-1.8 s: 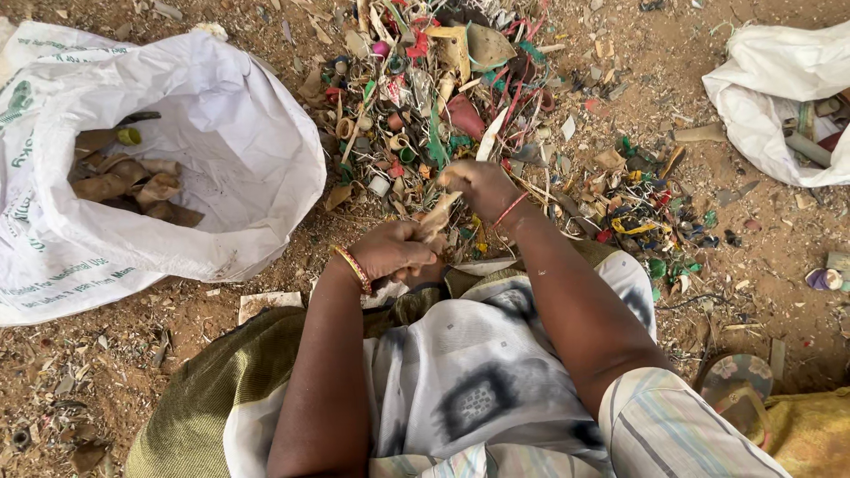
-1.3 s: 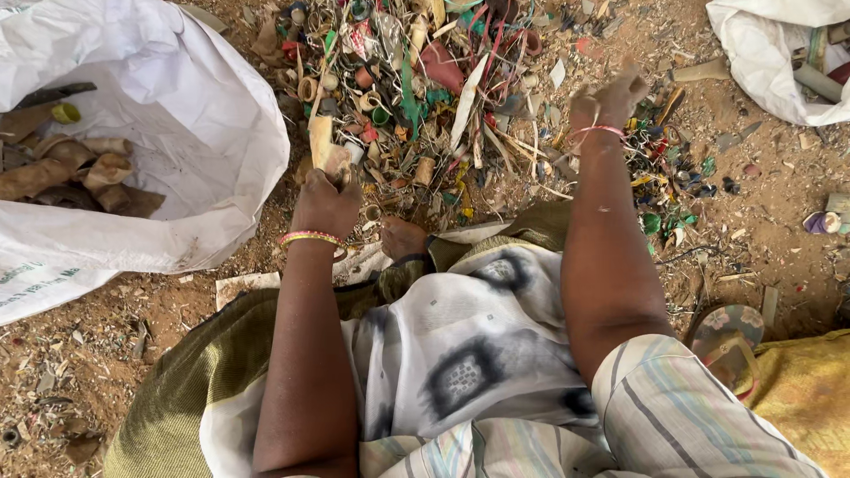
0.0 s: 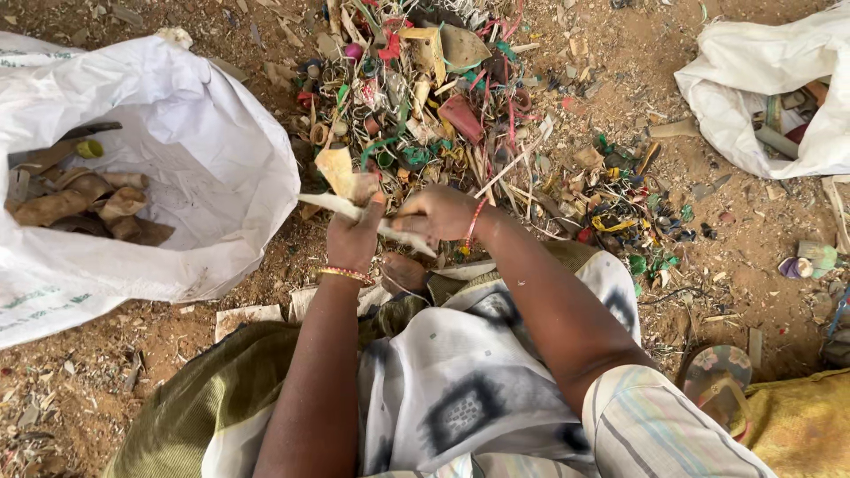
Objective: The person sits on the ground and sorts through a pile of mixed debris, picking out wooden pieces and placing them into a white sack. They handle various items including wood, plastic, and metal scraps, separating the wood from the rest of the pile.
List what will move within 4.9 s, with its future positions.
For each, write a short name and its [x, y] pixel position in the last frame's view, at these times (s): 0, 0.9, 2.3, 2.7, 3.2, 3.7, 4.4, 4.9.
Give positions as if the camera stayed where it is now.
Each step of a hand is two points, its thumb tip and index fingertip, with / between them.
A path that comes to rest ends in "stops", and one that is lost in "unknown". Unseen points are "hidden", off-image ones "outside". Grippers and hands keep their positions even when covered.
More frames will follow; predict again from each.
flat tan scrap: [336, 170] [324, 170] [297, 162] [294, 166] [334, 161] [284, 168] [298, 171] [310, 169]
flat white strip: [369, 220] [377, 215] [373, 243] [379, 233] [379, 238] [380, 243] [380, 253] [384, 251]
maroon plastic piece: [461, 118] [407, 151] [332, 194] [337, 193] [359, 190] [313, 189] [329, 193] [342, 190]
long pale stick: hidden hidden [475, 131] [338, 150] [362, 114] [408, 189] [406, 194] [425, 131]
short tan pipe fitting: [425, 210] [425, 210] [425, 210] [425, 210] [425, 210] [425, 210] [451, 180] [469, 160]
left hand: [380, 198]/[378, 198] [359, 183]/[367, 190] [353, 183]/[347, 171] [363, 185]/[359, 167] [401, 190]/[392, 184] [362, 184]/[359, 182] [368, 197]/[366, 195] [379, 194]/[378, 200]
right hand: [405, 217]/[407, 216] [438, 168]/[436, 140] [501, 172]/[497, 172] [407, 229]/[406, 209] [427, 224]/[426, 207] [520, 165]/[540, 139] [431, 214]/[425, 186] [461, 181]/[454, 149]

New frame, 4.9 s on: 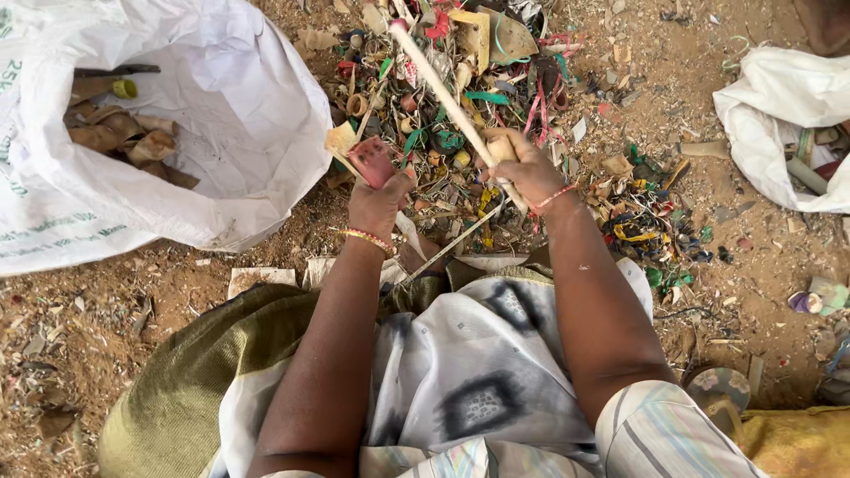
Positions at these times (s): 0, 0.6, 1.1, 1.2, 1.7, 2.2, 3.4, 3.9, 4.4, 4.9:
flat tan scrap: [341, 138] [310, 128] [372, 180] [378, 177] hidden hidden hidden hidden hidden hidden
flat white strip: [406, 228] [405, 208] [453, 237] [461, 227] hidden hidden hidden hidden hidden hidden
maroon plastic piece: [373, 162] [347, 157] [388, 184] [395, 179] [290, 168] [152, 154] stops
long pale stick: [460, 117] [350, 134] [403, 165] [414, 165] [230, 158] stops
short tan pipe fitting: [501, 150] [475, 177] [443, 175] [450, 171] [276, 111] [273, 157] stops
round tan knob: hidden hidden hidden hidden hidden hidden [422, 165] [384, 181] [384, 174] [400, 188]
orange cap: hidden hidden hidden hidden hidden [435, 158] [435, 158] [435, 158] [435, 158] [453, 156]
left hand: [407, 172]/[404, 178] [389, 160]/[376, 144] [427, 168]/[434, 185] [429, 161]/[437, 183] [253, 118]/[256, 129] [355, 136]/[343, 135] [426, 176]/[407, 145] [403, 190]/[368, 182] [394, 182]/[389, 169] [406, 192]/[403, 178]
right hand: [489, 171]/[485, 138] [463, 199]/[451, 171] [436, 190]/[434, 155] [437, 186]/[430, 154] [342, 88]/[335, 65] [402, 214]/[393, 199] [434, 153]/[421, 163] [486, 168]/[480, 161] [484, 156]/[492, 153] [434, 170]/[429, 160]

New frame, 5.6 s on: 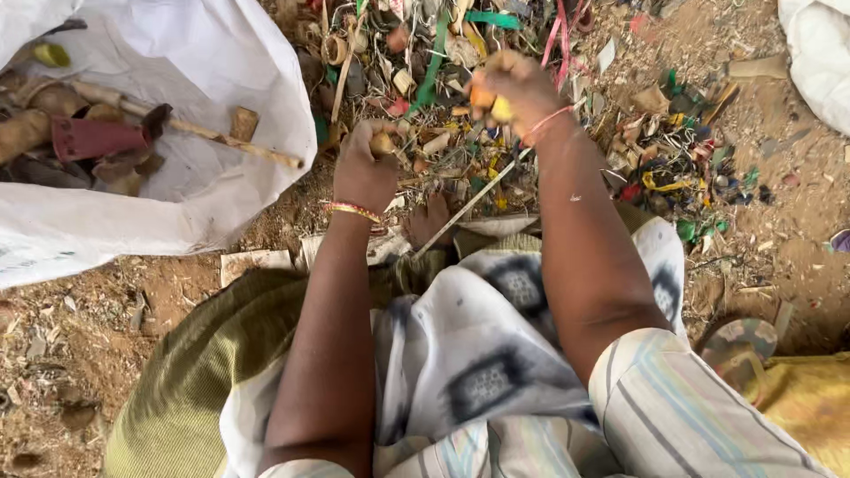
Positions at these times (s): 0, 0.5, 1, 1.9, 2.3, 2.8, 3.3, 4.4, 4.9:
yellow cap: [502, 109] [497, 121] [491, 135] hidden hidden hidden hidden [151, 189] [151, 189]
orange cap: [481, 96] [471, 111] [460, 127] hidden hidden hidden hidden [181, 171] [181, 171]
green cap: hidden hidden [458, 100] [478, 40] [489, 9] [215, 165] stops
gray-white cap: hidden hidden [384, 164] [396, 142] [385, 97] hidden hidden [266, 134] [266, 134]
left hand: [389, 157]/[394, 133] [393, 161]/[399, 133] [387, 117]/[390, 106] [379, 99]/[380, 88] [351, 69]/[349, 63] [282, 55]/[222, 59] [320, 66]/[283, 64] [393, 120]/[377, 101] [390, 137]/[384, 128]
right hand: [482, 81]/[481, 80] [450, 135]/[448, 99] [457, 117]/[442, 94] [419, 78]/[429, 64] [453, 12]/outside [359, 42]/[351, 22] [485, 134]/[452, 112] [465, 125]/[463, 119] [473, 133]/[458, 131]

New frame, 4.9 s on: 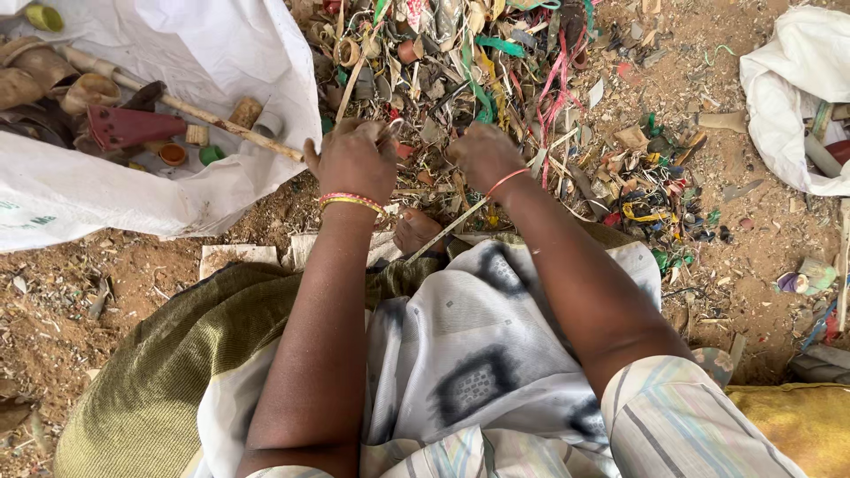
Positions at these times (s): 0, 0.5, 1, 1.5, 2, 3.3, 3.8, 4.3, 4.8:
bunch of green straps and scraps: [475, 82] [475, 82] [475, 82] [475, 82] [475, 82] [459, 132] hidden hidden hidden
left hand: [391, 145]/[384, 136] [432, 152]/[420, 146] [397, 131]/[399, 134] [404, 120]/[415, 134] [381, 146]/[312, 109] [349, 120]/[294, 79] [365, 125]/[314, 88] [365, 124]/[322, 87] [364, 121]/[321, 84]
right hand: [467, 152]/[453, 149] [452, 152]/[447, 139] [445, 154]/[438, 134] [460, 122]/[461, 116] [530, 62]/[528, 62] [491, 150]/[479, 133] [460, 164]/[442, 121] [465, 146]/[451, 131] [410, 186]/[381, 157]

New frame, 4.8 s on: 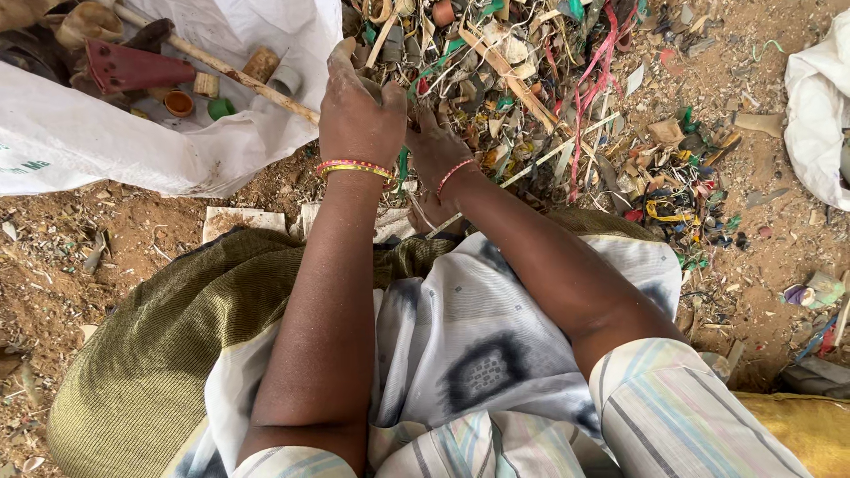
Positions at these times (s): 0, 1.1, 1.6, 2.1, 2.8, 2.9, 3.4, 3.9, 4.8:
split wooden slats: [511, 80] outside outside [675, 353] [710, 346] [720, 330] [819, 167] [437, 185] [346, 133]
tangle of green ribbon and twigs: hidden outside outside [698, 227] stops
left hand: [390, 85]/[346, 39] [419, 119]/[381, 69] [403, 135]/[374, 84] [371, 154]/[348, 109] [407, 141]/[391, 113] [421, 127]/[403, 104] [420, 97]/[413, 86] [427, 82]/[427, 88] [153, 37]/[127, 14]
right hand: [426, 159]/[398, 126] outside outside [682, 244]/[691, 223] [688, 280]/[698, 286] [708, 296]/[734, 289] [802, 133]/[816, 114] [444, 154]/[426, 133] [576, 93]/[575, 69]

